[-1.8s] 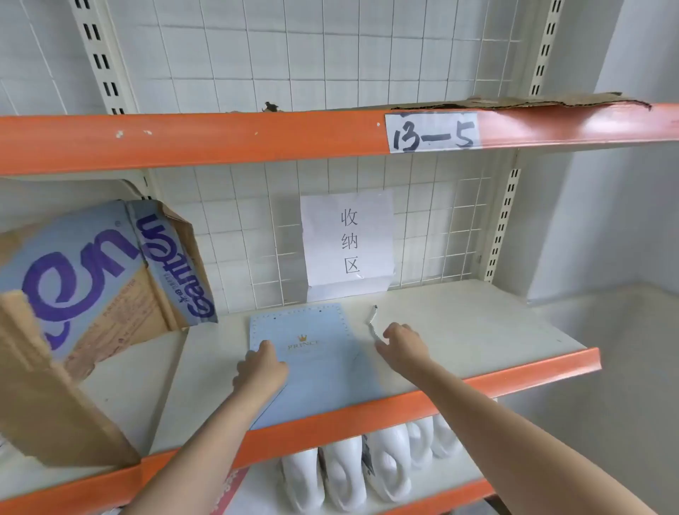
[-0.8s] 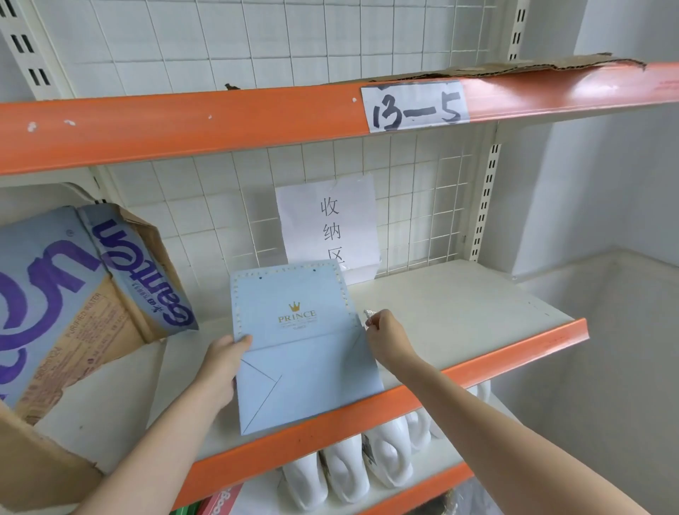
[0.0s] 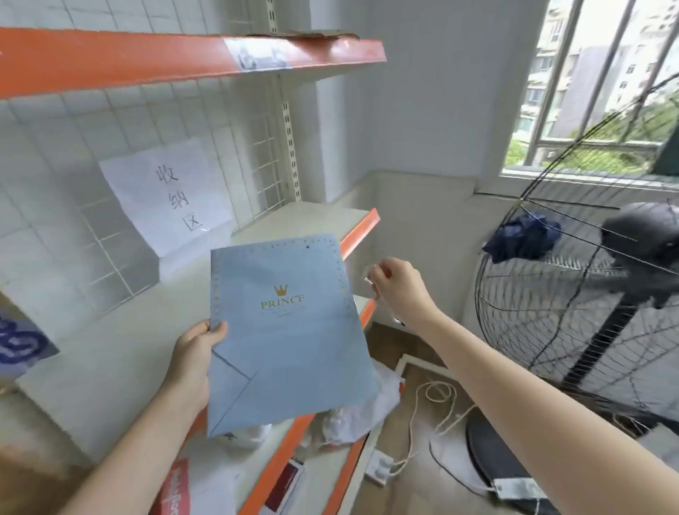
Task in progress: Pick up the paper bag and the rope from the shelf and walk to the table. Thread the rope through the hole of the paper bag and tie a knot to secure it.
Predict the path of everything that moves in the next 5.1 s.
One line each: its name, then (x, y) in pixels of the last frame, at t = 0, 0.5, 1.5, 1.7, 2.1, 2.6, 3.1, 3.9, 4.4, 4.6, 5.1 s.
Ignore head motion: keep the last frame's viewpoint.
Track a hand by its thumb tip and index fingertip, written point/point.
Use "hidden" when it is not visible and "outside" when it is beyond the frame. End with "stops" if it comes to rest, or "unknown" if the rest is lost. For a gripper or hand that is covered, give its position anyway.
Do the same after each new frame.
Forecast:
light blue paper bag: (286, 334) (424, 405) outside outside outside outside outside outside outside outside outside
white twisted rope: (378, 292) (546, 406) hidden hidden hidden outside outside outside outside outside outside
left hand: (229, 324)/(237, 320) (369, 372)/(378, 367) outside outside outside outside outside outside outside outside outside
right hand: (377, 270)/(377, 287) (550, 379)/(540, 390) unknown

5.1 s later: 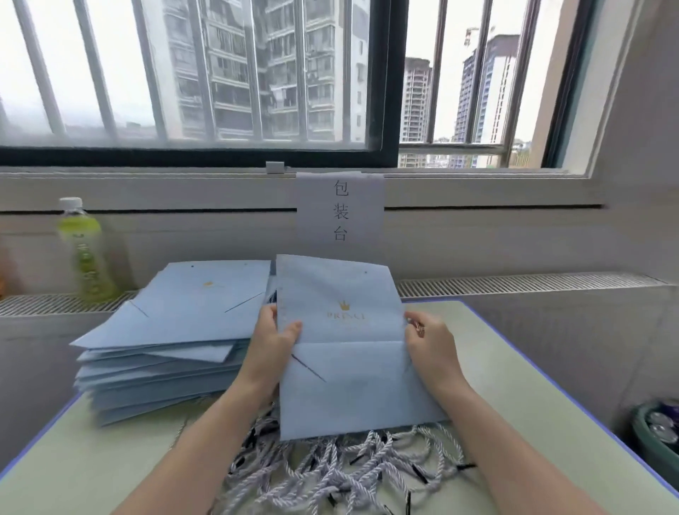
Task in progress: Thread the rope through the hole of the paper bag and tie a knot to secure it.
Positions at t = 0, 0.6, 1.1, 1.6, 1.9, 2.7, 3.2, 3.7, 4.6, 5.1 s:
light blue paper bag: (350, 348) (334, 299) (340, 306) (351, 354) (355, 382) (368, 319) (373, 339) (415, 375) (432, 383) (432, 383)
pile of white ropes: (339, 465) (339, 465) (329, 449) (477, 379) (449, 371) (377, 395) (324, 411) stops
white twisted rope: hidden hidden hidden hidden hidden hidden hidden hidden (330, 356) (384, 338)
left hand: (298, 320)/(294, 311) (272, 302)/(278, 300) (279, 311)/(294, 303) (294, 322)/(303, 314) (302, 352)/(308, 353) (303, 334)/(307, 317) (304, 335)/(297, 314) (324, 331)/(324, 327) (322, 341)/(338, 325) (322, 328)/(329, 326)
right hand: (409, 326)/(395, 316) (368, 340)/(365, 341) (316, 390)/(308, 374) (427, 325)/(419, 332) (434, 318)/(433, 332) (385, 343)/(386, 349) (481, 291)/(445, 308) (458, 342)/(473, 351) (326, 343)/(327, 308) (399, 276)/(379, 283)

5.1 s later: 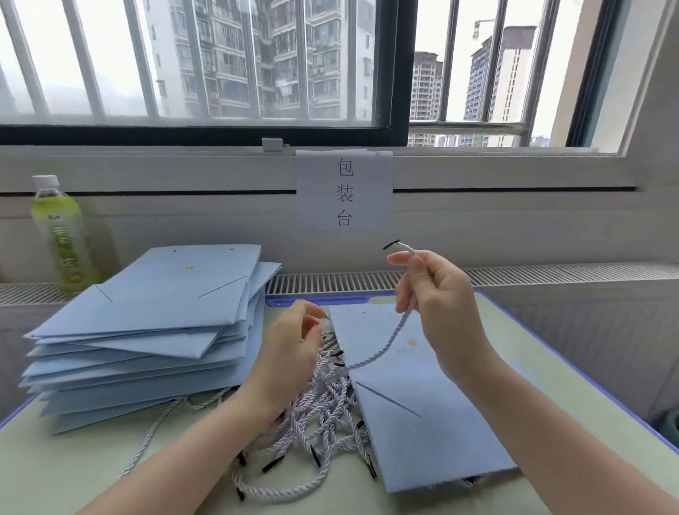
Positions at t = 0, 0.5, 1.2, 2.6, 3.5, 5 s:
light blue paper bag: (424, 393) (419, 375) (421, 353) (413, 428) (410, 441) (426, 439)
white twisted rope: (395, 331) (417, 352) (440, 308) (365, 429) (366, 417) (372, 365)
left hand: (320, 319)/(328, 316) (348, 310)/(333, 297) (311, 281)/(296, 244) (305, 308)/(306, 351) (312, 308)/(292, 355) (351, 326)/(358, 340)
right hand: (413, 256)/(388, 264) (443, 254)/(442, 250) (418, 199)/(418, 195) (326, 352)/(323, 355) (331, 330)/(329, 326) (338, 319)/(335, 320)

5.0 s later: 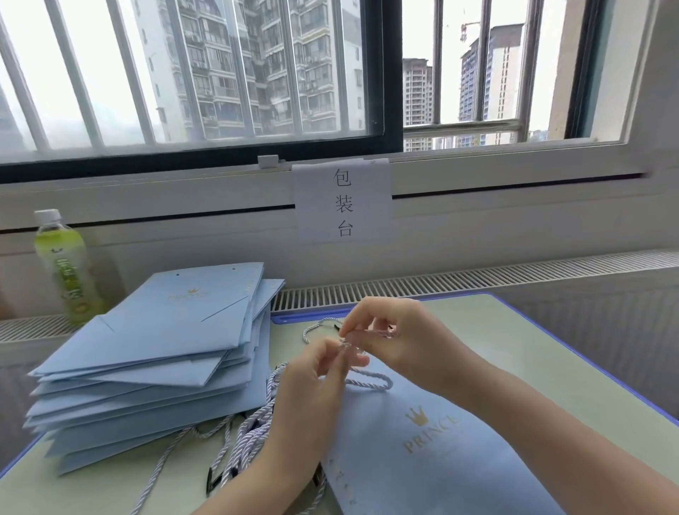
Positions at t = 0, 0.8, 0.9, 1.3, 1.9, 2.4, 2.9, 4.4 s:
light blue paper bag: (446, 462) (443, 445) (440, 445) (437, 459) (419, 447) (419, 446) (413, 451) (406, 464)
white twisted rope: (382, 382) (426, 403) (441, 428) (420, 441) (399, 435) (400, 433) (397, 459) (391, 472)
left hand: (357, 342)/(366, 356) (397, 339)/(388, 343) (412, 339)/(396, 340) (411, 336)/(386, 346) (392, 335)/(385, 343) (371, 326)/(390, 336) (366, 352)/(381, 358) (374, 358)/(388, 369)
right hand: (344, 335)/(340, 337) (422, 282)/(410, 279) (430, 305)/(408, 304) (415, 330)/(408, 332) (397, 321)/(397, 328) (392, 316)/(384, 316) (378, 321)/(382, 323) (376, 324)/(373, 328)

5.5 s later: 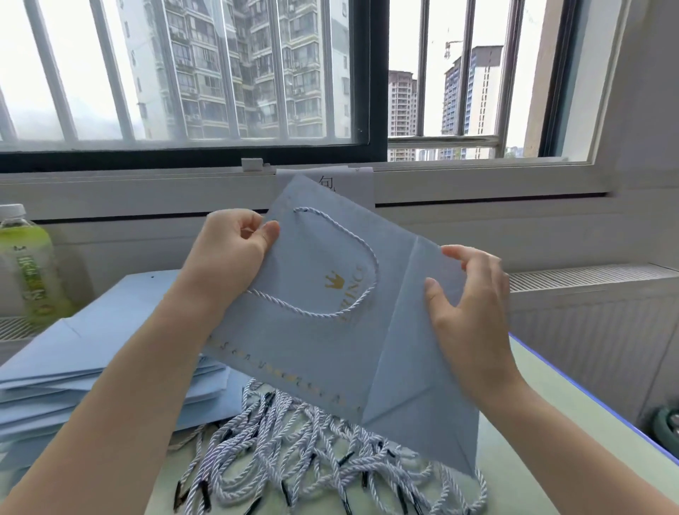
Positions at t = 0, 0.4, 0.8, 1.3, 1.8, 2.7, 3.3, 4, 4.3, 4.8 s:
light blue paper bag: (361, 324) (351, 259) (305, 243) (274, 296) (265, 311) (390, 444) (404, 462) stops
white twisted rope: (348, 308) (313, 318) hidden hidden hidden hidden hidden hidden hidden hidden
white twisted rope: hidden hidden hidden hidden hidden (411, 366) (376, 344) (373, 313) (369, 324) (375, 328)
left hand: (274, 218)/(280, 242) (255, 218)/(248, 211) (248, 201)/(297, 210) (237, 250)/(243, 251) (230, 262)/(229, 260) (333, 361)/(349, 352) (400, 334)/(391, 343) (353, 303)/(359, 313) (369, 306)/(362, 337) (369, 320)/(369, 337)
right hand: (426, 278)/(438, 247) (428, 278)/(425, 267) (395, 308)/(364, 286) (378, 328)/(381, 339) (390, 343)/(405, 356) (400, 314)/(392, 324) (376, 306)/(369, 315) (379, 307)/(378, 295) (374, 317)/(368, 327) (383, 315)/(372, 321)

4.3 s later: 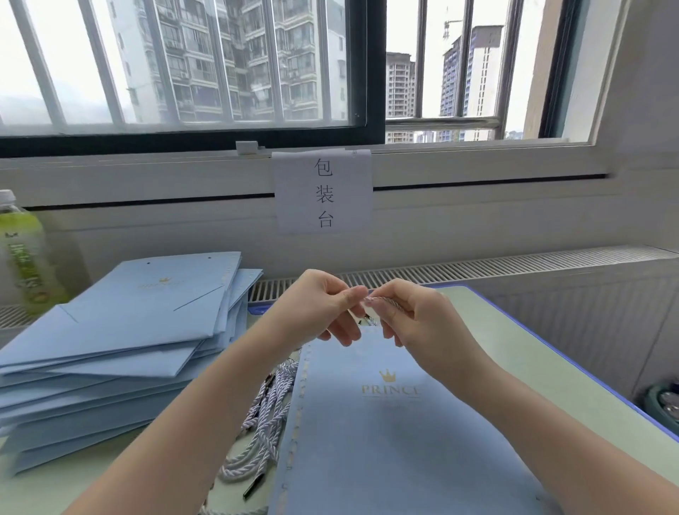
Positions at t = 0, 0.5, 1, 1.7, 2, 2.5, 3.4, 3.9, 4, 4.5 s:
white twisted rope: (368, 305) (374, 309) (391, 316) (480, 365) (474, 360) (464, 354) (467, 330) (478, 360) (475, 361) (474, 368)
left hand: (368, 288)/(361, 318) (368, 301)/(368, 318) (361, 322)/(356, 329) (342, 328)/(328, 324) (351, 300)/(345, 299) (340, 312)/(351, 315) (350, 312)/(362, 309) (348, 306)/(359, 313) (337, 307)/(355, 313) (346, 299)/(342, 308)
right hand: (373, 298)/(367, 308) (382, 296)/(371, 302) (360, 313)/(361, 318) (381, 326)/(372, 330) (376, 315)/(373, 321) (363, 322)/(353, 325) (394, 335)/(372, 321) (384, 341)/(362, 331) (361, 326)/(349, 324) (347, 322)/(347, 318)

